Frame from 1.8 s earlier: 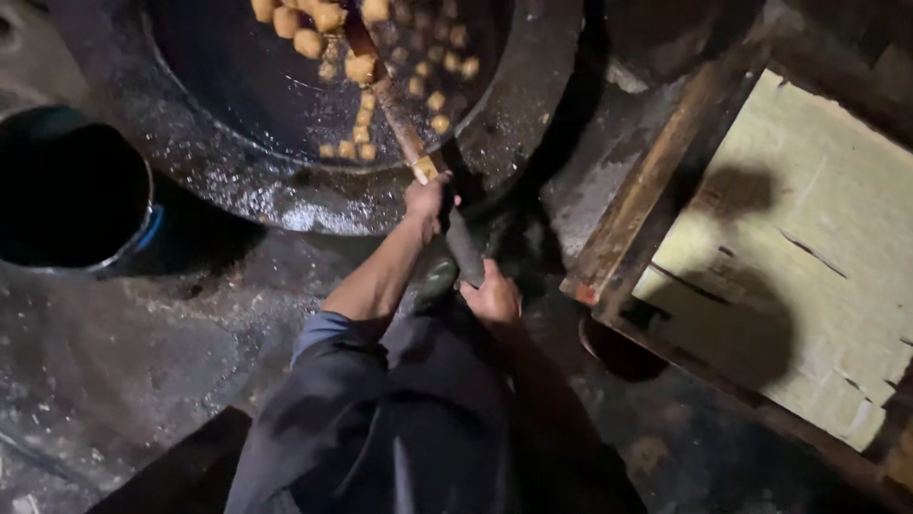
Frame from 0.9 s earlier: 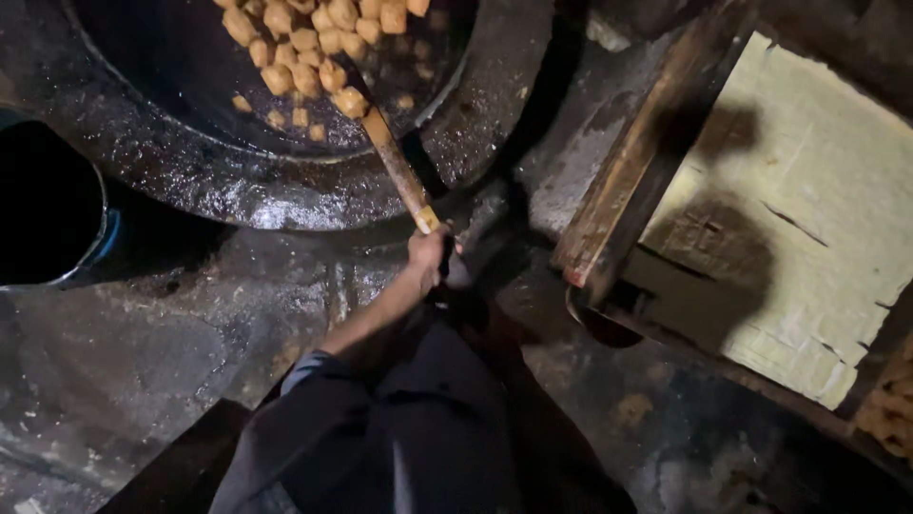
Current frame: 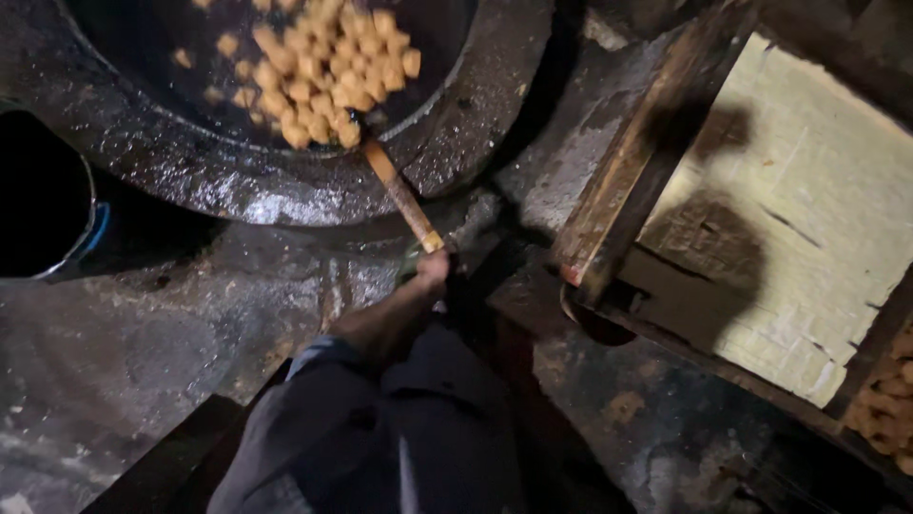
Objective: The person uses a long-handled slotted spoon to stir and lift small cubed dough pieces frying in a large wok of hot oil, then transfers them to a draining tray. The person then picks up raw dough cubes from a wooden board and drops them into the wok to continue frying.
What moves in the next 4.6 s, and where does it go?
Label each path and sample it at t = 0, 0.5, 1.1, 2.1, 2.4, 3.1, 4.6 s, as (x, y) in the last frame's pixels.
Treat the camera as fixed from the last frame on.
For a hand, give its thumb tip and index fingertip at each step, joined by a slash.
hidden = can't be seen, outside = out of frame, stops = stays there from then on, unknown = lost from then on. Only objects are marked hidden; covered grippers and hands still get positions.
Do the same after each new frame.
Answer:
long-handled wire skimmer: (384, 168) (386, 171) (345, 104) (387, 169) (381, 162) (382, 165) (755, 335)
batch of golden fried cubes: (331, 71) (330, 69) (247, 26) (320, 64) (291, 46) (319, 60) (837, 236)
left hand: (457, 238)/(458, 246) (458, 244)/(459, 252) (408, 159)/(411, 166) (454, 229)/(455, 232) (456, 226)/(459, 227) (459, 241)/(459, 239) (701, 420)/(692, 417)
right hand: (470, 334)/(488, 310) (469, 334)/(487, 311) (430, 269)/(447, 255) (483, 315)/(495, 305) (476, 328)/(498, 306) (476, 329)/(498, 311) (603, 511)/(615, 500)

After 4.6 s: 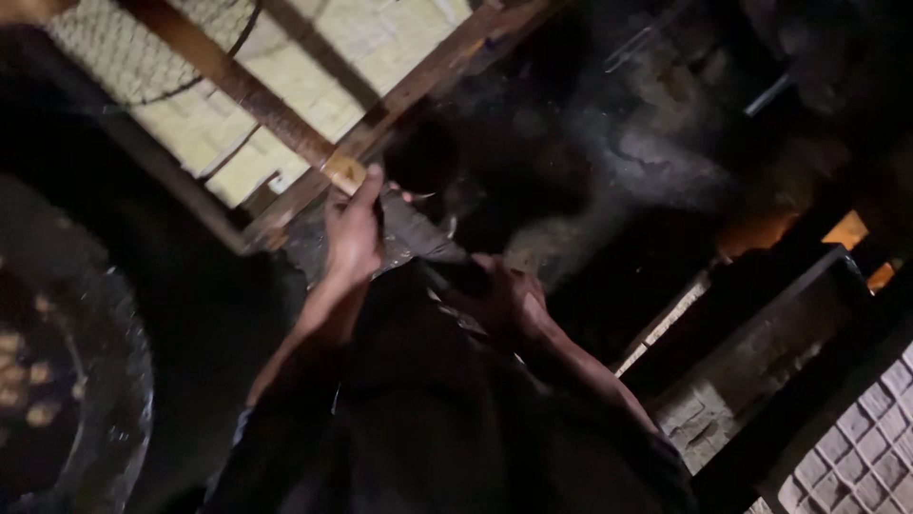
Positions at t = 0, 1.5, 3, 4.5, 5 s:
long-handled wire skimmer: (250, 94) outside outside (272, 118) (31, 315)
left hand: (373, 167)/(375, 173) outside outside (394, 104)/(383, 113) (240, 314)/(238, 318)
right hand: (448, 298)/(468, 272) (699, 60)/(704, 31) (684, 61)/(711, 9) (494, 188)/(475, 172) (260, 252)/(242, 235)

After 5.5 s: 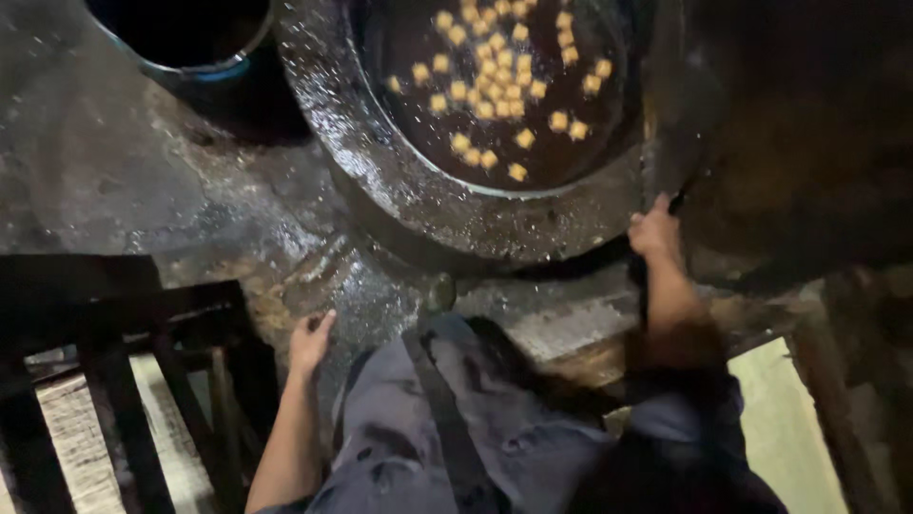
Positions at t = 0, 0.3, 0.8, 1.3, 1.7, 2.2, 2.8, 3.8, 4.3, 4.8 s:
long-handled wire skimmer: (652, 107) (623, 130) (485, 161) (430, 90) (484, 126) (547, 94) (485, 38) (485, 130) (433, 113) (490, 71)
batch of golden fried cubes: (498, 79) (498, 79) (478, 66) (503, 34) (536, 52) (563, 38) outside (488, 71) (431, 68) (515, 32)
left hand: (335, 303)/(325, 307) (342, 276)/(337, 275) (367, 227)/(364, 222) (324, 219)/(322, 214) (340, 219)/(340, 215) (329, 221)/(333, 220) (316, 221)/(318, 218) (503, 227)/(499, 236) (455, 205)/(446, 201) (473, 145)/(468, 140)
right hand: (634, 217)/(664, 191) (651, 245)/(658, 236) (560, 244)/(561, 249) (439, 183)/(428, 178) (458, 218)/(459, 220) (511, 185)/(519, 183) (462, 129)/(469, 130) (487, 278)/(488, 254) (450, 238)/(453, 221) (448, 170)/(454, 169)

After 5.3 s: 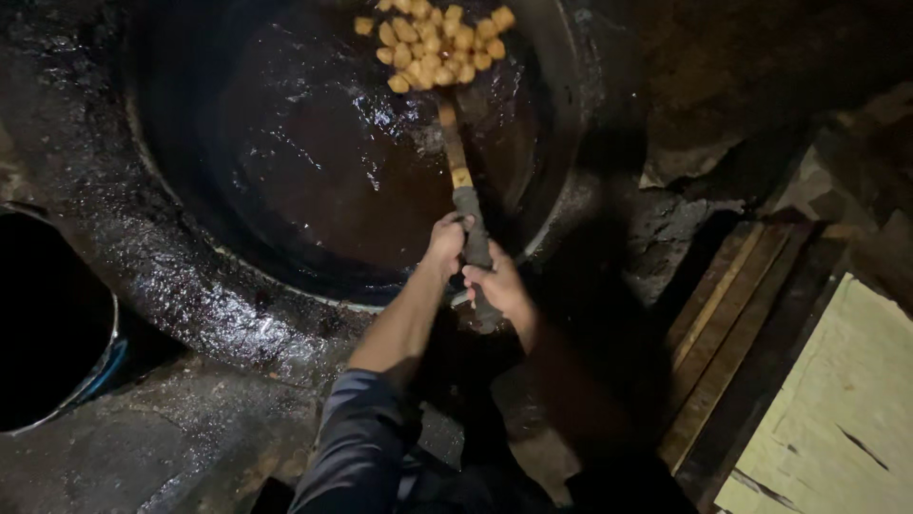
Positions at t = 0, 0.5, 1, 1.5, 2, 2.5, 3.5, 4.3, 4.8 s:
long-handled wire skimmer: (451, 131) (438, 170) (429, 215) (414, 206) (448, 137) (464, 177) (411, 223) (469, 142) (385, 161)
batch of golden fried cubes: (435, 43) (412, 45) (402, 115) (397, 122) (448, 43) (450, 51) (393, 148) (437, 33) (350, 104)
left hand: (475, 211)/(477, 205) (480, 272)/(472, 270) (482, 320)/(475, 316) (459, 279)/(454, 279) (470, 217)/(469, 214) (497, 293)/(485, 282) (458, 296)/(446, 297) (527, 244)/(515, 240) (446, 223)/(447, 226)
right hand: (463, 271)/(468, 240) (470, 364)/(475, 313) (485, 413)/(477, 399) (462, 352)/(464, 347) (451, 287)/(456, 276) (490, 372)/(487, 340) (470, 374)/(469, 366) (530, 332)/(529, 300) (452, 302)/(450, 284)

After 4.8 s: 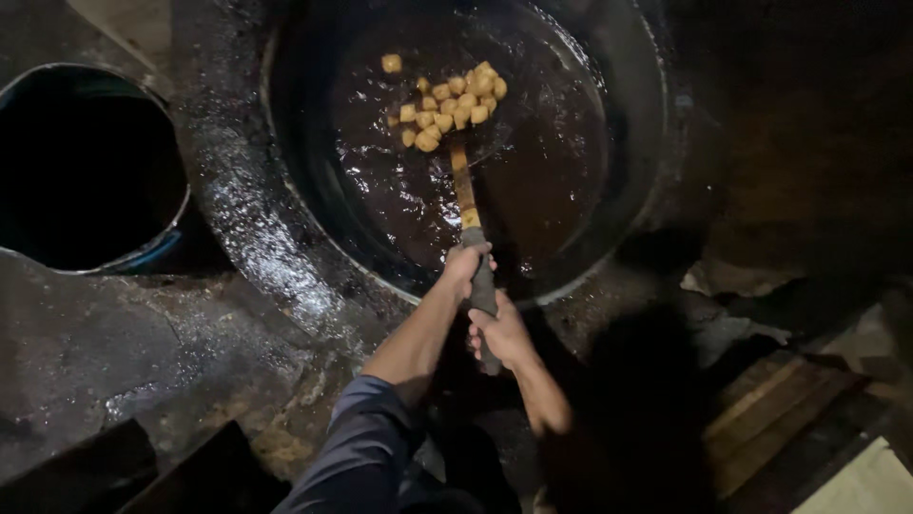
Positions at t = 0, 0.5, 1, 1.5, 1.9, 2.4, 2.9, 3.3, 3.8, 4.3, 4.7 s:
long-handled wire skimmer: (459, 164) (412, 154) (442, 224) (468, 267) (471, 272) (467, 305) (459, 319) (452, 318) (452, 317) (459, 308) (460, 304)
batch of golden fried cubes: (449, 104) (383, 59) (430, 115) (483, 196) (494, 211) (483, 254) (467, 281) (460, 257) (458, 244) (460, 220) (462, 237)
left hand: (492, 240)/(491, 243) (449, 248)/(434, 245) (458, 372)/(443, 364) (482, 442)/(471, 425) (497, 453)/(474, 435) (490, 467)/(472, 447) (484, 476)/(463, 458) (484, 472)/(461, 455) (493, 446)/(486, 448) (492, 448)/(488, 446) (493, 452)/(485, 441)
right hand: (470, 312)/(475, 296) (436, 323)/(442, 294) (426, 464)/(439, 415) outside/(460, 478) outside/(471, 497) outside/(474, 505) outside/(473, 505) outside/(474, 505) outside outside outside

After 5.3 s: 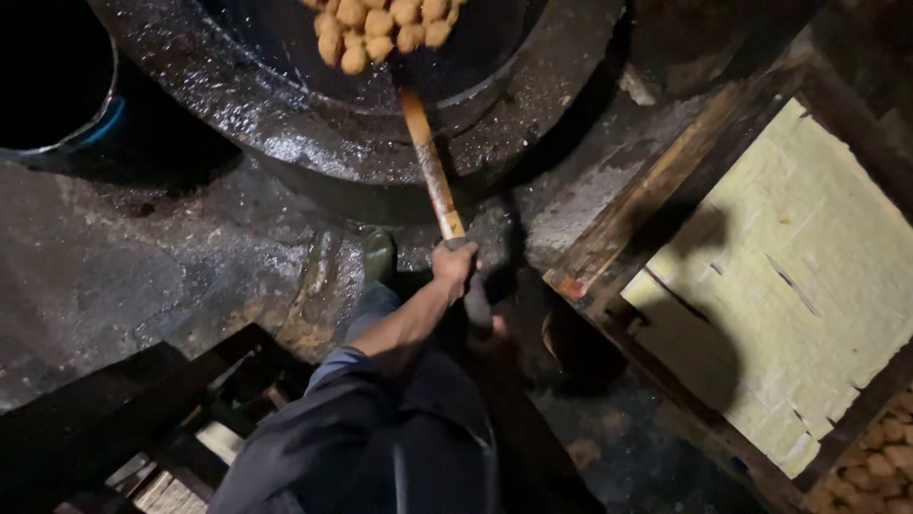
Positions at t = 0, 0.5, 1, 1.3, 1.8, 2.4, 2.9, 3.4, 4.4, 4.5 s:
long-handled wire skimmer: (419, 131) (421, 148) (421, 148) (405, 111) (174, 87) (125, 132) (127, 180) stops
batch of golden fried cubes: (382, 24) (385, 35) (388, 47) (344, 16) (13, 41) outside (60, 59) hidden hidden hidden
left hand: (478, 239)/(471, 238) (473, 247)/(466, 249) (478, 250)/(473, 255) (477, 226)/(472, 227) (290, 140)/(297, 151) (164, 160)/(202, 159) (397, 235)/(399, 244) (661, 269)/(644, 219) (645, 274)/(631, 231) (646, 274)/(633, 231)
right hand: (463, 330)/(480, 317) (463, 334)/(472, 321) (475, 334)/(489, 318) (484, 317)/(503, 301) (357, 249)/(373, 219) (307, 241)/(308, 205) (634, 207)/(659, 190) (680, 233)/(704, 202) (733, 130)/(748, 108) (721, 141)/(725, 122)

